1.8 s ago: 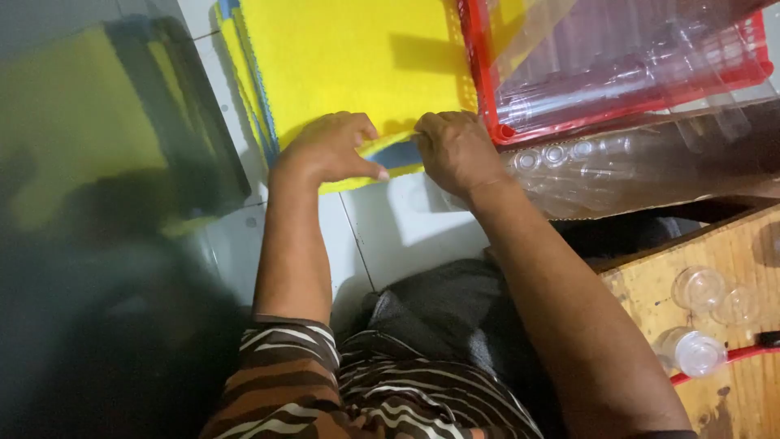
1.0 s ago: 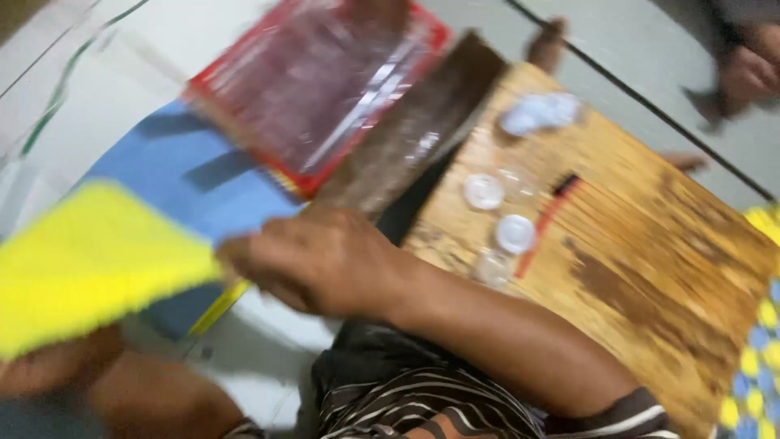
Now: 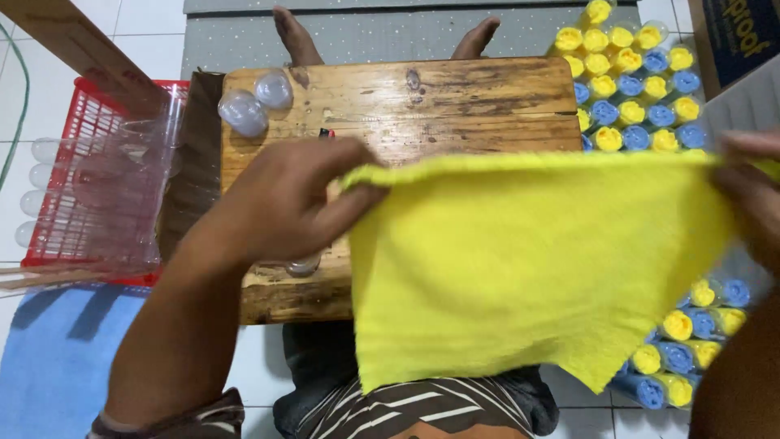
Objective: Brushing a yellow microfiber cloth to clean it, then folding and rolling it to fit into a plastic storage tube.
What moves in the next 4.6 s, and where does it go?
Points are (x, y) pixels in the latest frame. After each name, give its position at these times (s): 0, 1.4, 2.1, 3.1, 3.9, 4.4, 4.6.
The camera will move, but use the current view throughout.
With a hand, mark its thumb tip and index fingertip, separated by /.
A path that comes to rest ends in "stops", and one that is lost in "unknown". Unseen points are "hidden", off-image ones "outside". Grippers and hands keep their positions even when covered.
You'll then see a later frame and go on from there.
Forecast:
yellow microfiber cloth: (524, 256) (471, 180) stops
red brush with black bristles: (328, 134) (334, 184) (412, 172) (412, 291) (462, 282) (504, 281) (583, 285)
left hand: (370, 191)/(372, 184) (327, 144)/(313, 139) (410, 150)/(393, 159) (394, 312)/(386, 283) (402, 313)/(386, 274) (401, 304)/(383, 271) (396, 293)/(382, 272)
right hand: (702, 154)/(708, 122) (500, 170)/(502, 159) (419, 264)/(439, 209) (435, 317)/(411, 288) (482, 308)/(466, 292) (513, 302)/(496, 272) (590, 312)/(582, 276)

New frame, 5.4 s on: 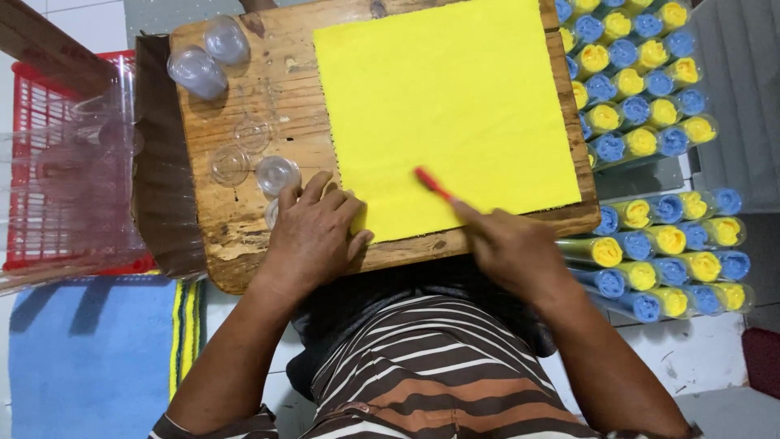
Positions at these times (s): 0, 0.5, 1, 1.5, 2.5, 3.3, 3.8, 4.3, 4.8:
red brush with black bristles: (458, 205) (558, 169) (440, 193) (571, 159) (600, 145) (534, 166) (428, 171) (534, 153) (450, 147)
left hand: (365, 234)/(356, 209) (365, 234)/(358, 201) (367, 235)/(359, 200) (370, 235)/(361, 190) (371, 232)/(359, 184) (370, 226)/(360, 184) (371, 211)/(362, 174) (371, 210)/(362, 173) (371, 199)/(360, 164)
right hand: (471, 224)/(452, 198) (556, 203)/(547, 182) (457, 213)/(431, 185) (571, 190)/(564, 166) (597, 179)/(595, 145) (547, 193)/(530, 167) (452, 193)/(427, 170) (545, 180)/(525, 152) (468, 172)/(450, 150)

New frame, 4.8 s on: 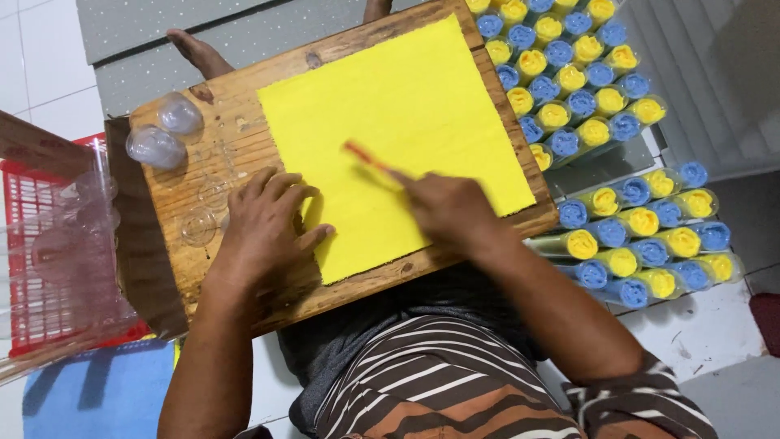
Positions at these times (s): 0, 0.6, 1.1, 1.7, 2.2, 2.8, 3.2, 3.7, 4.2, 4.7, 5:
red brush with black bristles: (394, 173) (491, 151) (361, 184) (496, 142) (367, 172) (468, 143) (435, 119) (412, 154) (457, 116) (411, 143) (509, 112)
left hand: (328, 232)/(315, 200) (327, 231)/(316, 198) (328, 227)/(315, 193) (328, 225)/(315, 190) (332, 231)/(318, 188) (334, 230)/(320, 185) (331, 221)/(313, 171) (327, 218)/(311, 178) (321, 210)/(314, 174) stops
right hand: (415, 194)/(395, 175) (505, 174)/(482, 145) (381, 199)/(361, 182) (508, 164)/(488, 136) (385, 190)/(361, 168) (481, 167)/(461, 141) (451, 160)/(436, 137) (430, 175)/(403, 152) (469, 150)/(453, 119) (428, 163)/(402, 141) (518, 130)/(508, 97)

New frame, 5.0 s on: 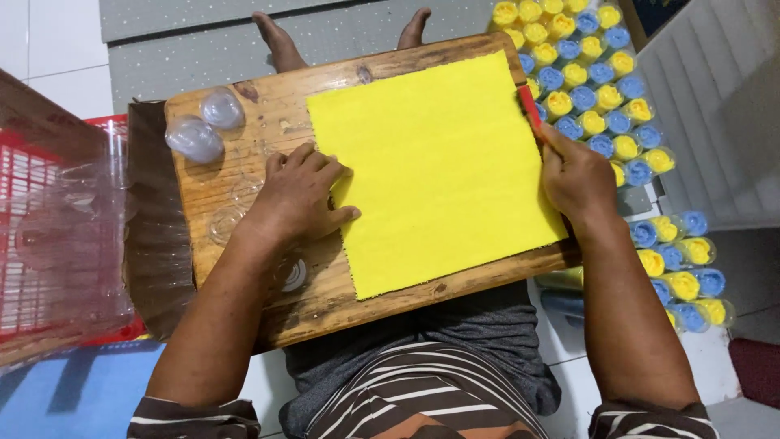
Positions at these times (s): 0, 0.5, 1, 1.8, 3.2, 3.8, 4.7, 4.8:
red brush with black bristles: (541, 132) (380, 166) (541, 123) (504, 128) (396, 129) (523, 94) (394, 267) (388, 265)
left hand: (352, 210)/(345, 176) (349, 200)/(341, 168) (352, 199)/(344, 169) (346, 186)/(339, 156) (347, 168)/(340, 137) (348, 173)/(341, 135) (382, 335)/(353, 292) (382, 334)/(352, 291)
right hand: (548, 149)/(541, 118) (398, 184)/(373, 162) (543, 139)/(539, 114) (513, 147)/(498, 125) (414, 158)/(396, 130) (529, 114)/(516, 89) (439, 294)/(393, 258) (434, 294)/(387, 261)

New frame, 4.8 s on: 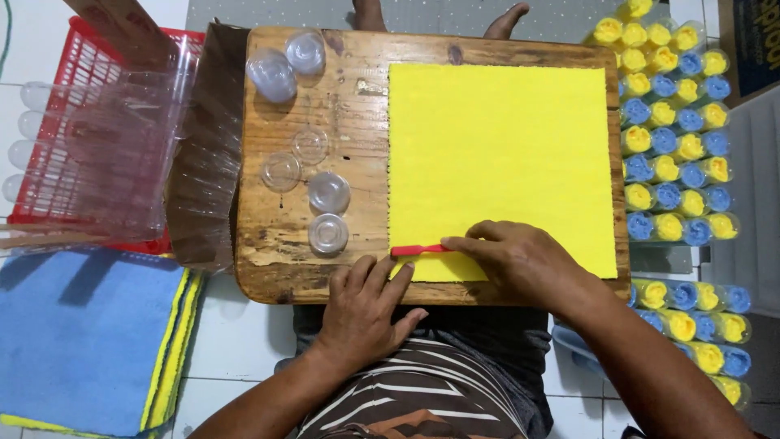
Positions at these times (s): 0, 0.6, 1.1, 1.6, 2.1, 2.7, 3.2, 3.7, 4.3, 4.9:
red brush with black bristles: (446, 248) (452, 109) (454, 228) (466, 154) (475, 126) (485, 143) (493, 143) (503, 180) (510, 106) (523, 125)
left hand: (424, 312)/(408, 262) (422, 312)/(411, 268) (437, 318)/(423, 268) (438, 315)/(428, 274) (446, 318)/(440, 272) (453, 317)/(449, 273) (463, 323)/(457, 276) (469, 322)/(468, 275) (479, 324)/(475, 279) (489, 324)/(491, 273)
right hand: (483, 290)/(447, 244) (462, 115)/(451, 111) (477, 223)/(459, 221) (482, 156)/(471, 152) (497, 135)/(482, 132) (504, 147)/(492, 142) (518, 151)/(504, 146) (523, 182)/(511, 177) (534, 122)/(522, 115) (542, 129)/(531, 123)

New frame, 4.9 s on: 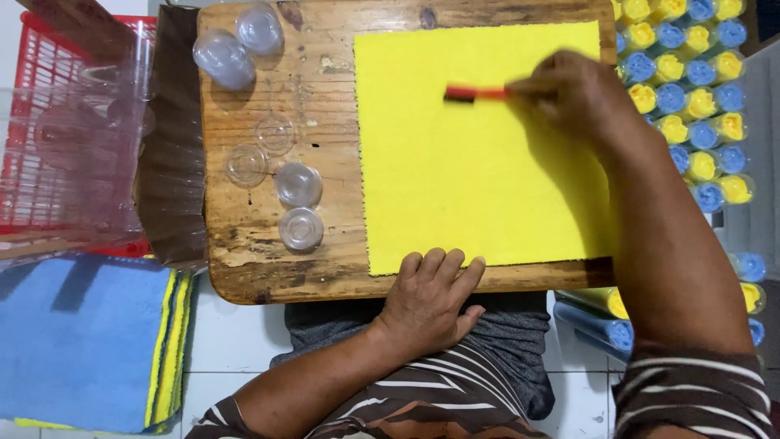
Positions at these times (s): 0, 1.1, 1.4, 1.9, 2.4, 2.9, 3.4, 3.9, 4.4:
red brush with black bristles: (506, 93) (523, 77) (537, 22) (537, 206) (562, 23) (553, 210) (571, 27) (575, 233) (586, 44)
left hand: (478, 309)/(477, 257) (491, 308)/(494, 254) (497, 310)/(494, 256) (512, 309)/(508, 253) (512, 310)/(510, 254) (527, 307)/(520, 246) (525, 308)/(522, 249) (541, 305)/(530, 246) (538, 302)/(535, 246)
right hand: (526, 95)/(514, 90) (547, 76)/(533, 69) (555, 34)/(543, 18) (564, 200)/(546, 201) (578, 34)/(572, 18) (584, 210)/(563, 203) (588, 36)/(582, 22) (607, 235)/(589, 229) (608, 50)/(600, 36)

